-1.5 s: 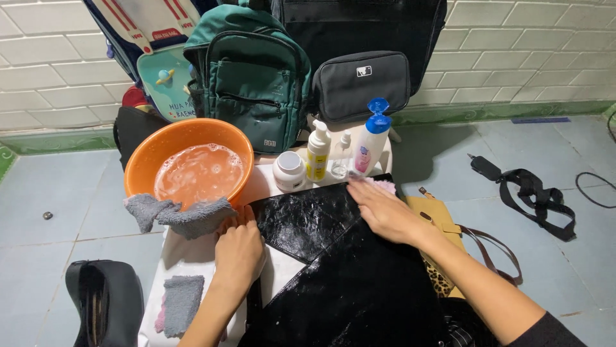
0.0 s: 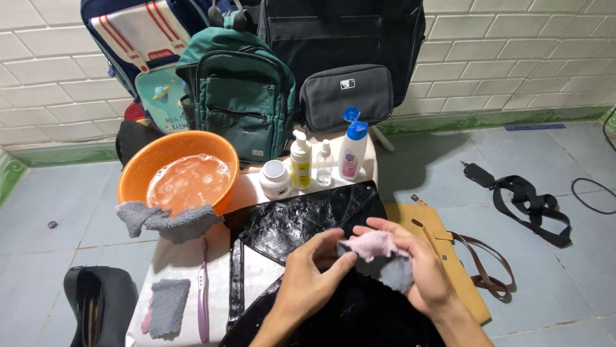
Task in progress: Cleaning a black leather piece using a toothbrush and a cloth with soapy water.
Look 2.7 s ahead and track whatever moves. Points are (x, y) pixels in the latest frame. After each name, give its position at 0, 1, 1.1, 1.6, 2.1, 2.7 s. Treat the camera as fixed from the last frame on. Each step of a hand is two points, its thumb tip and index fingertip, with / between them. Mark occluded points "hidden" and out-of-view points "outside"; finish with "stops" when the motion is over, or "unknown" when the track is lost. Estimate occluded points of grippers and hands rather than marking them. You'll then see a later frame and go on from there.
pink and grey cloth: (379, 256) (366, 296) (385, 312) (383, 338) (357, 317) (343, 199)
left hand: (350, 261)/(343, 237) (347, 308)/(330, 252) (346, 331)/(332, 265) (348, 319)/(358, 323) (348, 315)/(351, 302) (296, 240)/(287, 228)
right hand: (397, 237)/(370, 221) (394, 305)/(383, 282) (426, 327)/(395, 298) outside/(398, 345) (376, 319)/(367, 318) (332, 215)/(324, 196)

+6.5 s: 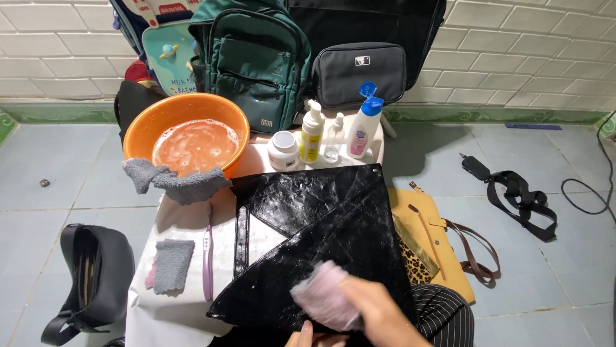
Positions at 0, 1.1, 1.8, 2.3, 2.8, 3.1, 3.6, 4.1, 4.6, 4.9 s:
pink and grey cloth: (325, 295) (243, 305) (384, 300) (459, 290) (384, 285) (329, 330) (324, 333) (290, 342) (295, 342) (308, 334)
left hand: (337, 340)/(310, 323) (220, 315)/(244, 311) (222, 318)/(238, 318) (207, 315)/(224, 313) outside/(263, 333) outside/(292, 323) outside/(312, 335) (295, 331)/(287, 320) (284, 339)/(282, 303) (287, 346)/(282, 307)
right hand: (349, 293)/(331, 291) (240, 341)/(224, 310) (386, 312)/(376, 299) (468, 292)/(458, 271) (394, 286)/(369, 271) (356, 316)/(321, 318) (345, 336)/(340, 307) outside outside/(348, 295) outside/(336, 316)

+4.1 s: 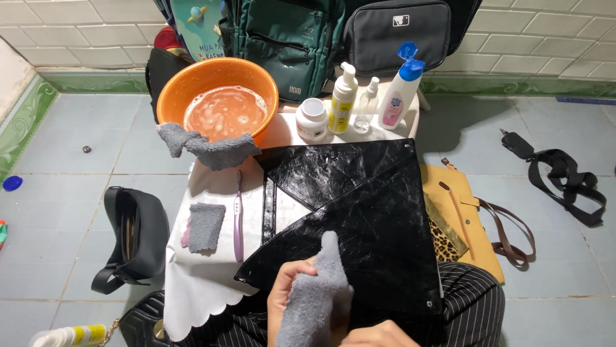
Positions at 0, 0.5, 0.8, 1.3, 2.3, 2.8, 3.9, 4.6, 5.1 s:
pink and grey cloth: (316, 297) (321, 296) (334, 290) (357, 324) (283, 259) (281, 256) (434, 257) (437, 292) (470, 262)
left hand: (321, 287)/(314, 276) (310, 294)/(308, 261) (314, 298)/(309, 264) (322, 309)/(327, 312) (284, 322)/(305, 314) (249, 272)/(276, 271) (261, 273)/(276, 270) (262, 274)/(277, 270) (249, 273)/(262, 266)
right hand: (361, 337)/(370, 339) (371, 307)/(375, 258) (370, 312)/(361, 276) (379, 317)/(371, 316) (298, 237)/(311, 205) (289, 287)/(270, 264) (437, 273)/(426, 254) (432, 280)/(440, 285) (451, 263)/(470, 271)

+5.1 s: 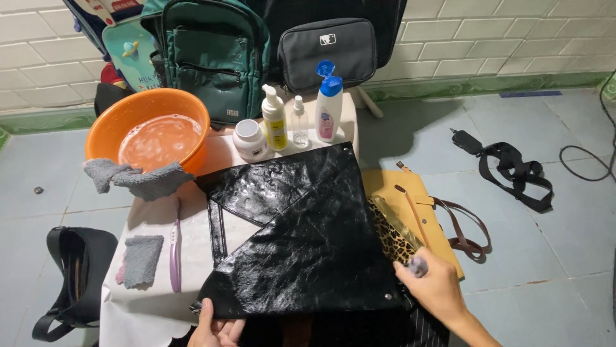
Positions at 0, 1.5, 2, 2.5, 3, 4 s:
pink and grey cloth: (416, 266) (178, 141) (174, 127) (168, 126) (159, 100) (157, 112)
glossy black leather piece: (298, 231) (221, 162) stops
left hand: (204, 305)/(220, 295) (127, 267)/(126, 257) (165, 142)/(174, 121) (161, 127)/(167, 124) (168, 118)/(169, 105) (137, 104)/(147, 104)
right hand: (399, 269)/(416, 275) (180, 136)/(184, 140) (170, 131)/(171, 127) (180, 138)/(183, 130) (149, 100)/(160, 110) (155, 92)/(157, 94)

